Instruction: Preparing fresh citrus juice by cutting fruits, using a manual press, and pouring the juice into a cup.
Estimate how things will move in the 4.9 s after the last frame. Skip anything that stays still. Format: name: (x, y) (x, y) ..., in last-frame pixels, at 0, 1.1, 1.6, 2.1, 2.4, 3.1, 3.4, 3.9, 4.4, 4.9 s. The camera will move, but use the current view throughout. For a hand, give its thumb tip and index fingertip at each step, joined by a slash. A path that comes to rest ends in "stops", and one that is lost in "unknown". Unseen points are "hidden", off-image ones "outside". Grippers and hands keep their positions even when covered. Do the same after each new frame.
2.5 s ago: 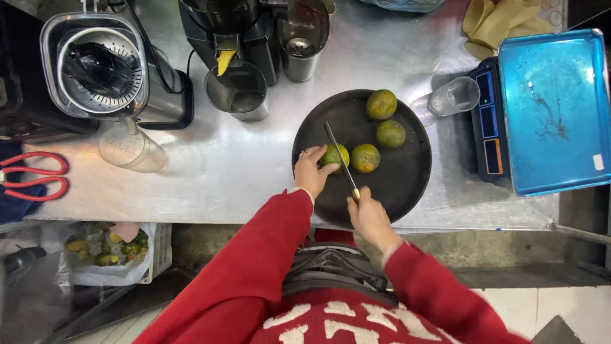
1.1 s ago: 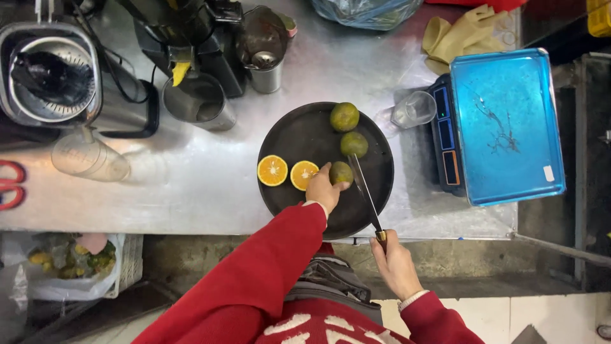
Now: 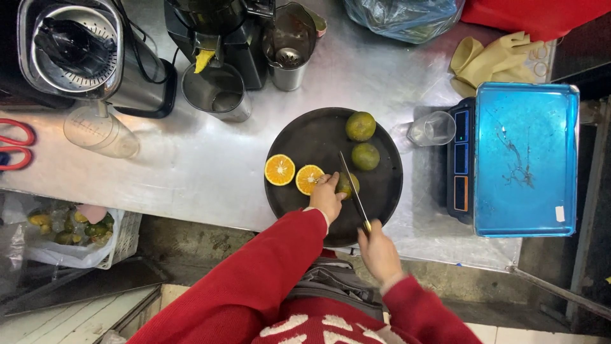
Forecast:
knife with wooden handle: (357, 196) (432, 203) (380, 165) (359, 161) (343, 141) (355, 197) (401, 201) (480, 186) (461, 174) (448, 181)
green-skinned orange, halved: (347, 184) hidden (332, 193) stops
green-skinned orange, halved: (366, 157) (371, 154) (332, 142) (330, 143) (331, 146) (324, 144) (319, 146) (313, 149) stops
green-skinned orange, halved: (360, 126) (360, 126) (360, 126) (360, 126) (360, 126) (360, 126) (360, 126) (389, 137) (380, 155) (374, 157)
left hand: (342, 194)/(336, 173) (377, 165)/(366, 142) (336, 143)/(315, 138) (334, 146)/(317, 140) (334, 152)/(317, 142) (326, 152)/(314, 138) (342, 136)/(336, 115) (399, 136)/(385, 125) (375, 146)/(360, 142) (378, 155)/(361, 147)
right hand: (359, 233)/(368, 234) (403, 247)/(407, 252) (361, 210)/(369, 215) (358, 210)/(366, 211) (347, 186)/(355, 187) (370, 236)/(376, 233) (389, 243)/(397, 245) (422, 235)/(425, 241) (408, 222)/(413, 227) (400, 229)/(407, 233)

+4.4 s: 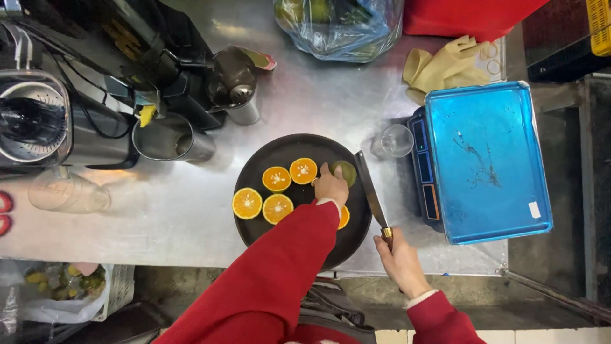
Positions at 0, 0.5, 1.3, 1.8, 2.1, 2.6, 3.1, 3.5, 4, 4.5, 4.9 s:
knife with wooden handle: (373, 201) (366, 208) (358, 207) (381, 208) (353, 143) (377, 206) (352, 224) (340, 214) stops
green-skinned orange, halved: (299, 220) (299, 220) (299, 220) (299, 220) (299, 220) (299, 220) (299, 220) (301, 235) (12, 140) outside outside
green-skinned orange, halved: (343, 174) (338, 177) (339, 179) (326, 183) stops
left hand: (335, 167)/(323, 164) (340, 175)/(325, 168) (336, 179)/(325, 171) (326, 200)/(311, 172) (288, 201)/(282, 176) (200, 318)/(186, 313) (178, 305)/(178, 297) (111, 341)/(114, 341) (62, 236)/(23, 216) (68, 213)/(58, 175) (50, 211)/(51, 171)
right hand: (377, 239)/(384, 243) (370, 248)/(379, 250) (369, 242)/(376, 240) (390, 242)/(396, 237) (367, 176)/(377, 169) (372, 247)/(385, 241) (298, 236)/(323, 209) (282, 227)/(311, 214) outside/(11, 113) outside outside

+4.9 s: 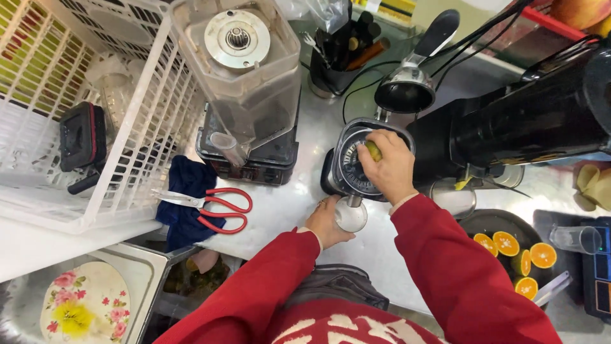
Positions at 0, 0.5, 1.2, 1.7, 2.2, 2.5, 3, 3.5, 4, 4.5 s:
green-skinned orange, halved: (374, 150) (370, 152) (369, 157) (370, 156) (373, 154) (371, 155) (371, 155) (375, 159) (461, 266) (518, 294)
right hand: (359, 144)/(366, 139) (358, 145)/(360, 143) (359, 146)/(359, 144) (362, 142)/(361, 139) (365, 138)/(363, 138) (364, 138)/(362, 139) (364, 140)/(364, 139) (364, 144)/(367, 139) (462, 251)/(461, 248) (470, 240)/(499, 245)

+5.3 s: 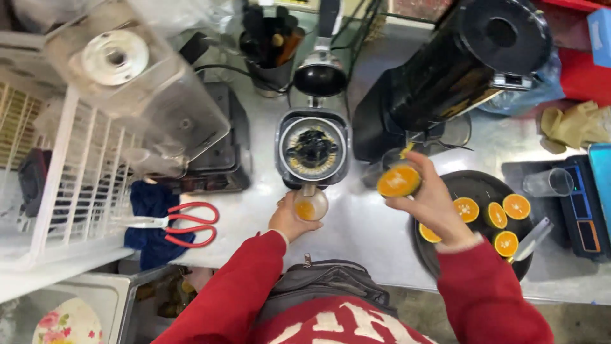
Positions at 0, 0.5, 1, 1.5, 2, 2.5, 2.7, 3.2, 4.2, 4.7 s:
green-skinned orange, halved: (399, 181) (305, 140) (295, 143) (298, 141) (299, 141) (297, 142) (298, 142) (294, 142) (295, 138) (305, 135)
left hand: (321, 228)/(298, 194) (316, 230)/(295, 195) (313, 227)/(294, 195) (312, 225)/(294, 193) (310, 224)/(294, 193) (309, 224)/(294, 192) (309, 224)/(294, 192) (308, 225)/(294, 193) (317, 225)/(300, 192) (316, 224)/(300, 191)
right hand: (386, 202)/(409, 152) (309, 159)/(299, 125) (286, 142)/(292, 130) (291, 135)/(292, 133) (291, 135)/(294, 133) (294, 136)/(292, 132) (296, 135)/(295, 133) (295, 136)/(295, 133) stops

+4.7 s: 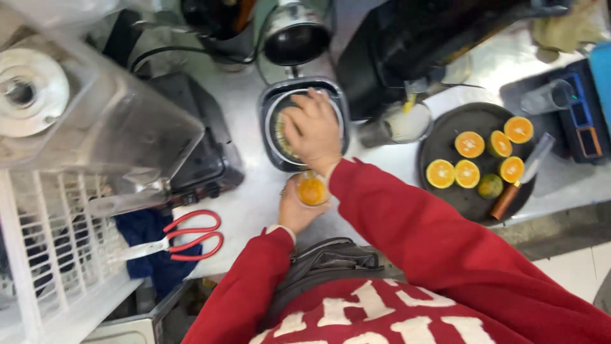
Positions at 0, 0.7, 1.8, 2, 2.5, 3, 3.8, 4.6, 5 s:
green-skinned orange, halved: (301, 124) (481, 198) (493, 211) stops
orange half with green skin: (470, 144) (470, 144) (421, 184) (343, 139) (294, 132) (292, 131) (292, 134) stops
left hand: (328, 207)/(301, 175) (339, 202)/(300, 177) (340, 205)/(303, 181) (337, 210)/(302, 183) (330, 212)/(298, 184) (327, 212)/(297, 183) (322, 213)/(297, 181) stops
right hand: (285, 116)/(286, 113) (474, 180)/(479, 175) (430, 166)/(410, 161) (327, 147)/(327, 114) (281, 129)/(283, 119) (279, 123)/(279, 121) (282, 125)/(281, 124) stops

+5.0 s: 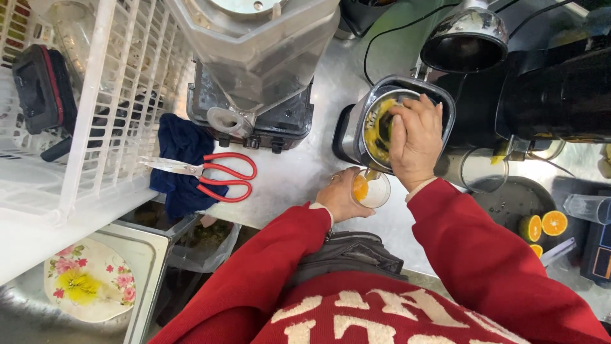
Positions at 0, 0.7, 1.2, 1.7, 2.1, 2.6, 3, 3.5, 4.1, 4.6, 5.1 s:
orange half with yellow-green skin: (505, 241) (505, 241) (505, 241) (505, 241) (505, 241) (498, 236) (556, 246) (524, 155) (417, 131) (412, 127) (407, 124)
orange half with green skin: (403, 132) (403, 130) (397, 126) (492, 209) (518, 255) hidden hidden hidden hidden hidden hidden
left hand: (371, 215)/(356, 173) (376, 214)/(357, 172) (381, 216)/(362, 171) (385, 216)/(363, 171) (381, 208)/(362, 168) (389, 212)/(359, 171) (388, 212)/(360, 170) (385, 218)/(359, 174) (383, 217)/(361, 175) (375, 211)/(355, 170) (371, 210)/(353, 169)
right hand: (397, 118)/(393, 113) (397, 115)/(394, 110) (399, 109)/(401, 104) (500, 190)/(492, 183) (518, 233)/(523, 235) (475, 244)/(492, 218) (561, 235)/(533, 230) (469, 153)/(500, 107) (389, 116)/(399, 110) (389, 115)/(394, 112) (389, 114)/(392, 107)

